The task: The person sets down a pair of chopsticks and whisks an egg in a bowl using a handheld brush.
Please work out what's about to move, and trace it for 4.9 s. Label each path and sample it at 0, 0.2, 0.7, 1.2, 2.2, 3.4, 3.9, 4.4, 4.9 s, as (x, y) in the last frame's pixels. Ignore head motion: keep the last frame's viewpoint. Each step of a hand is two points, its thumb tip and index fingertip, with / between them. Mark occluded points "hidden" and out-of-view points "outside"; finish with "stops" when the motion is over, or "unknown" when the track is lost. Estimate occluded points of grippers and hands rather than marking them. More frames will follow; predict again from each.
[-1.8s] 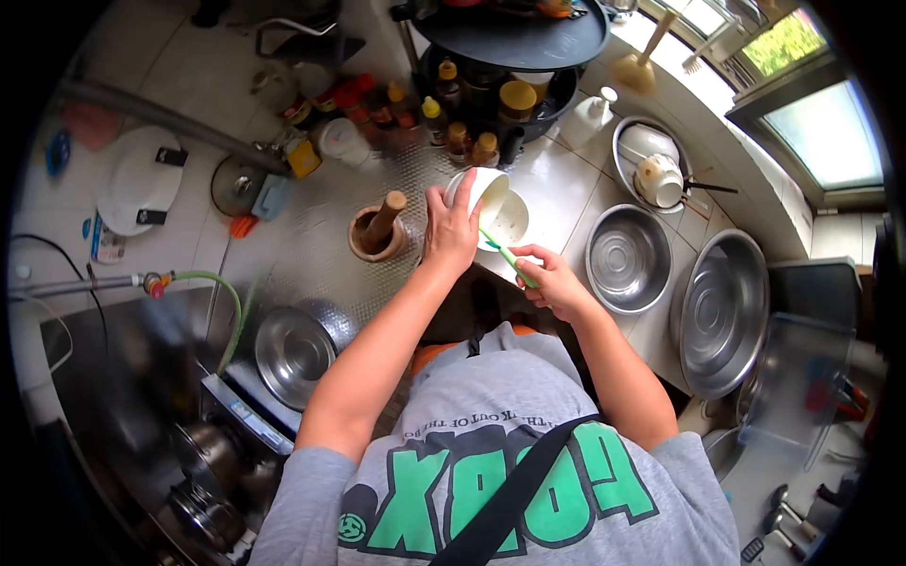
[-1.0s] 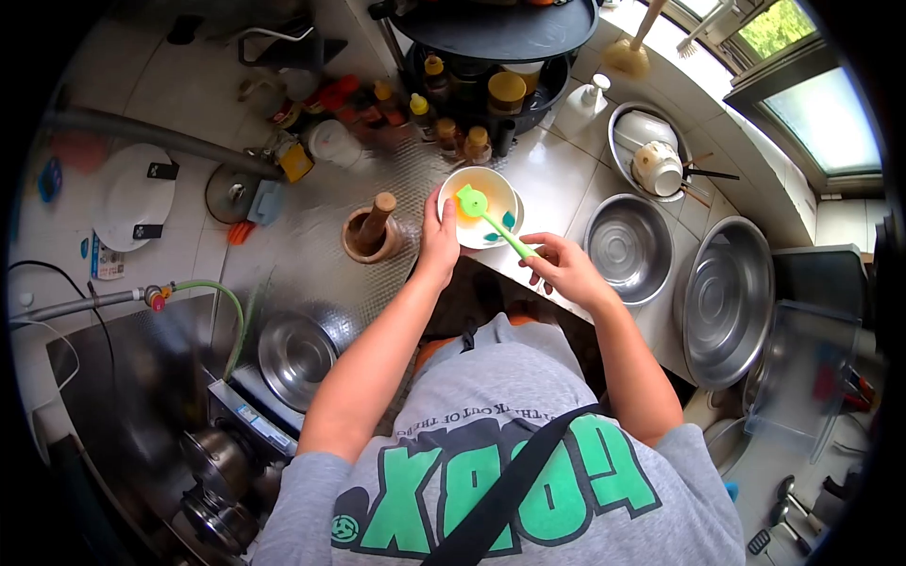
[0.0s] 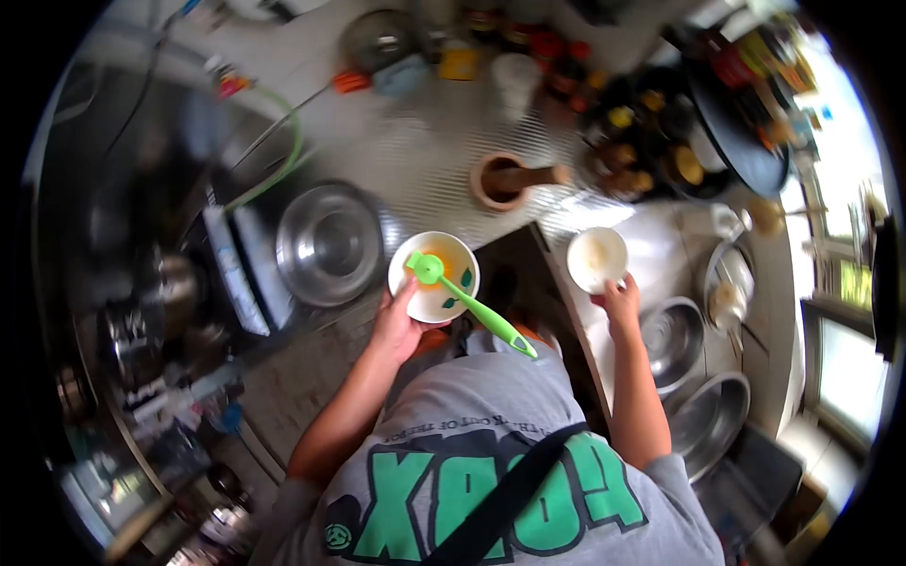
white ceramic bowl: (433, 277) (370, 293) (285, 315) (277, 318) (287, 277) (307, 248) (339, 211) (379, 196) (377, 181)
white ceramic bowl: (597, 260) (539, 262) (422, 191) stops
green long-handled brush: (470, 303) (413, 311) (317, 315) (306, 316) (302, 286) (309, 266) (338, 235) (373, 185) (407, 201)
left hand: (411, 277)/(415, 265) (347, 299)/(354, 284) (267, 326)/(275, 313) (258, 328)/(266, 315) (268, 284)/(268, 275) (281, 256)/(288, 245) (308, 215)/(322, 208) (344, 188)/(352, 182) (360, 175)/(346, 156)
right hand: (606, 279)/(610, 270) (554, 283)/(554, 274) (435, 215)/(440, 216) (337, 274)/(333, 269) (325, 300)/(321, 275) (335, 282)/(334, 268) (364, 242)/(362, 230) (416, 190)/(396, 181) (448, 196)/(439, 197)

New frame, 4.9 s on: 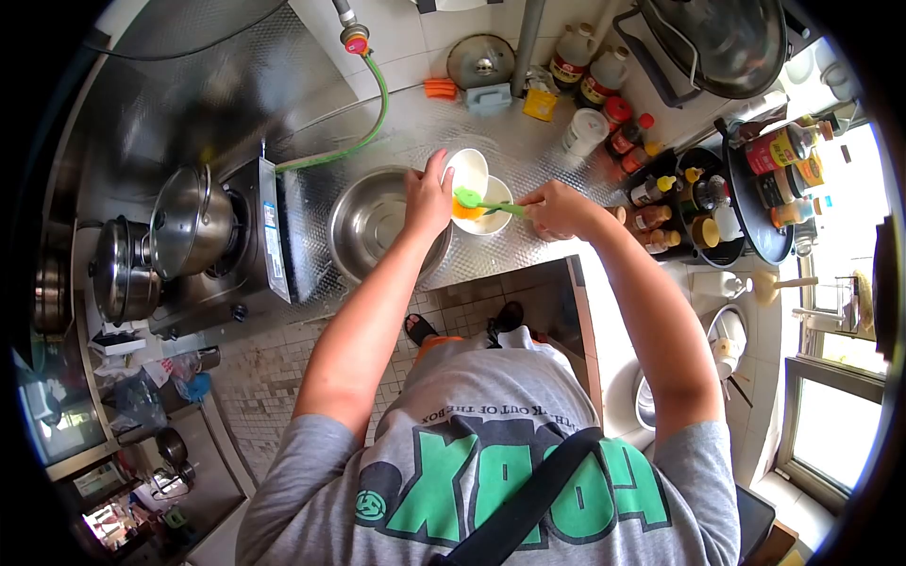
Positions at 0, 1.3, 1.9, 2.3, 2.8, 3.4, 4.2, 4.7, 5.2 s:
white ceramic bowl: (466, 181) (427, 213) (387, 220) (385, 224) (413, 233) (419, 243) (406, 217) (460, 206) (476, 185)
green long-handled brush: (495, 205) (473, 210) (422, 224) (403, 246) (409, 210) (455, 259) (436, 253) (489, 186) (489, 216)
left hand: (453, 171)/(443, 149) (407, 192)/(408, 180) (369, 216)/(366, 190) (362, 223)/(358, 210) (393, 237)/(389, 210) (407, 228)/(413, 212) (384, 209)/(380, 191) (447, 181)/(450, 172) (475, 164)/(469, 152)
right hand: (534, 209)/(522, 210) (512, 214)/(501, 203) (452, 234)/(450, 225) (429, 255)/(425, 247) (442, 198)/(432, 196) (439, 263)/(444, 246) (432, 253)/(436, 246) (510, 195)/(507, 192) (515, 225)/(507, 222)

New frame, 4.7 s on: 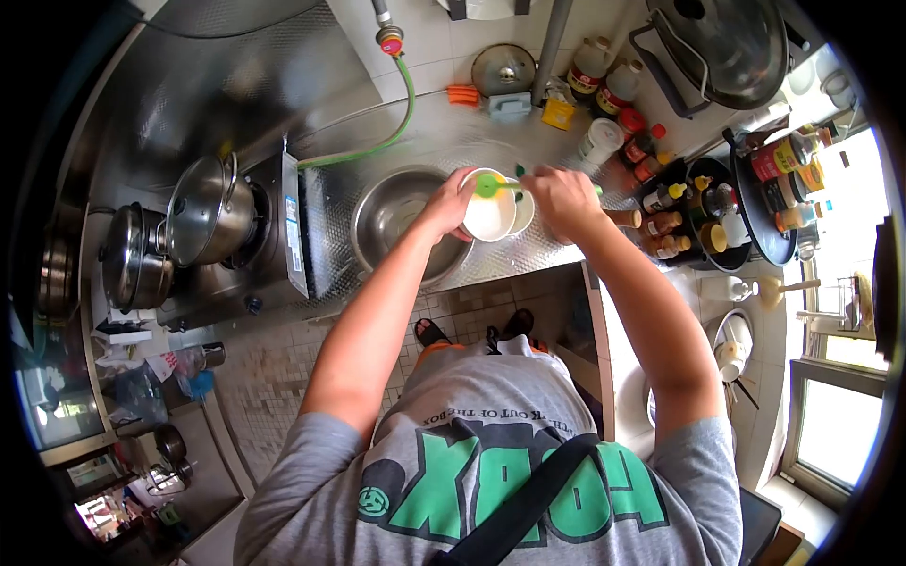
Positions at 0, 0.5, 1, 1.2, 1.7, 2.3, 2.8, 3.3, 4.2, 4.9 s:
white ceramic bowl: (486, 205) (498, 187) (497, 206) (492, 188) (514, 186) (481, 154) (487, 143) stops
white ceramic bowl: (517, 208) (517, 208) (517, 208) (517, 208) (517, 208) (517, 208) (517, 208) (510, 207) (516, 189) (450, 207)
green long-handled brush: (517, 185) (514, 215) (540, 178) (536, 198) (542, 206) (538, 215) (525, 217) (526, 214) (525, 210) (466, 233)
left hand: (476, 180)/(477, 173) (501, 165)/(495, 155) (507, 174)/(499, 176) (502, 163)/(492, 160) (505, 199)/(534, 177) (473, 139)/(468, 141) (484, 150)/(468, 139) (500, 199)/(496, 192) (502, 176)/(498, 170) (431, 200)/(427, 189)
right hand: (536, 195)/(533, 193) (538, 225)/(531, 222) (552, 191)/(547, 183) (548, 205)/(547, 203) (558, 208)/(553, 212) (567, 243)/(556, 225) (532, 241)/(533, 227) (540, 242)/(533, 230) (541, 232)/(534, 220) (478, 234)/(473, 236)

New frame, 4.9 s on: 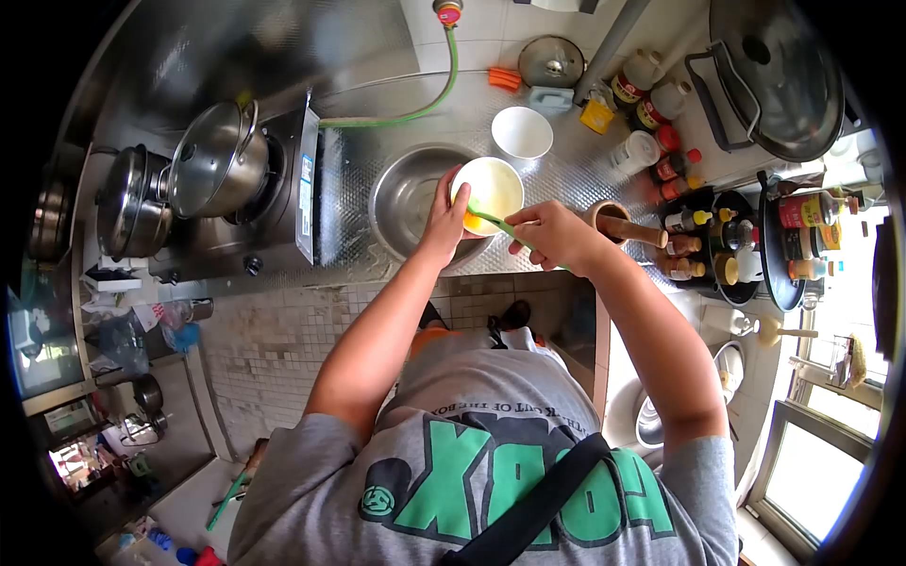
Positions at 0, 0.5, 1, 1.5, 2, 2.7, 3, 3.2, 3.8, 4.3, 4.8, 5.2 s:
white ceramic bowl: (487, 195) (473, 191) (514, 176) (413, 186) (387, 196) (414, 205) (422, 211) (424, 209) (447, 213) (485, 269) (452, 503) outside
green long-handled brush: (501, 225) (496, 194) (554, 200) (465, 188) (441, 193) (449, 188) (454, 199) (456, 212) (514, 201) (542, 288) (475, 522) outside
left hand: (467, 183)/(462, 170) (458, 177)/(453, 163) (488, 152)/(491, 153) (381, 177)/(394, 178) (357, 189)/(371, 186) (388, 194)/(403, 190) (395, 194)/(410, 190) (399, 193)/(411, 187) (437, 208)/(437, 191) (479, 257)/(493, 237) (455, 496)/(476, 480) outside/(388, 564)
right hand: (515, 229)/(507, 229) (535, 203)/(534, 204) (561, 202)/(553, 184) (499, 235)/(510, 237) (507, 226)/(508, 230) (448, 199)/(439, 187) (490, 202)/(485, 183) (488, 218)/(489, 201) (454, 229)/(454, 217) (481, 284)/(487, 275) outside outside

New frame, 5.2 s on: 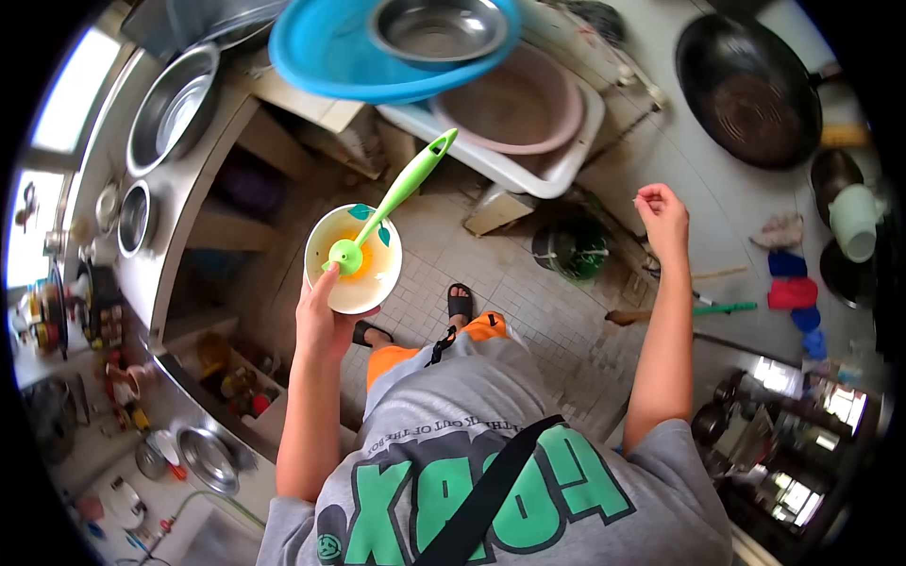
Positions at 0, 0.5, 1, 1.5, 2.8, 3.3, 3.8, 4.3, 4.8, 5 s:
white ceramic bowl: (353, 259) (453, 244) (314, 326) (198, 438) (154, 435) (151, 431) (166, 454) (204, 479) (201, 477) (195, 476)
green long-handled brush: (391, 202) (502, 205) (298, 292) (182, 425) (134, 436) (132, 426) (147, 445) (180, 481) (182, 472) (182, 473)
left hand: (335, 262)/(337, 245) (437, 243)/(430, 221) (297, 336)/(291, 313) (195, 451)/(192, 437) (155, 448)/(162, 447) (152, 441)/(156, 442) (168, 465)/(176, 469) (208, 491)/(217, 492) (202, 490)/(210, 488) (195, 489)/(204, 485)
right hand: (638, 199)/(641, 195) (677, 214)/(680, 210) (333, 268)/(324, 240) (156, 397)/(155, 390) (122, 418)/(126, 421) (117, 410)/(123, 412) (133, 433)/(140, 433) (163, 469)/(169, 469) stops

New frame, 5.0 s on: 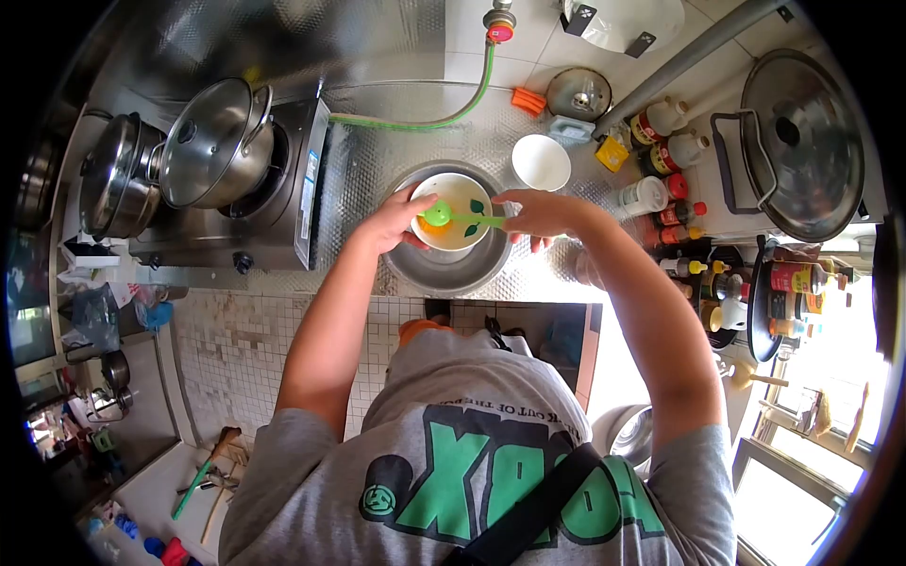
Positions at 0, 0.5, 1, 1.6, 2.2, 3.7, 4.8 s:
white ceramic bowl: (450, 211) (461, 195) (447, 211) (443, 216) (451, 222) (601, 234) (630, 241)
green long-handled brush: (471, 218) (487, 225) (471, 232) (469, 221) (480, 211) (648, 259) (663, 267)
left hand: (439, 194)/(436, 187) (449, 205)/(441, 181) (420, 197)/(420, 183) (419, 197)/(421, 187) (429, 199)/(433, 191) (601, 216)/(595, 198) (622, 223)/(621, 201)
right hand: (508, 228)/(497, 208) (483, 230)/(484, 209) (500, 241)/(501, 246) (498, 209)/(499, 211) (500, 203)/(500, 207) (666, 282)/(661, 267) (671, 303)/(672, 290)

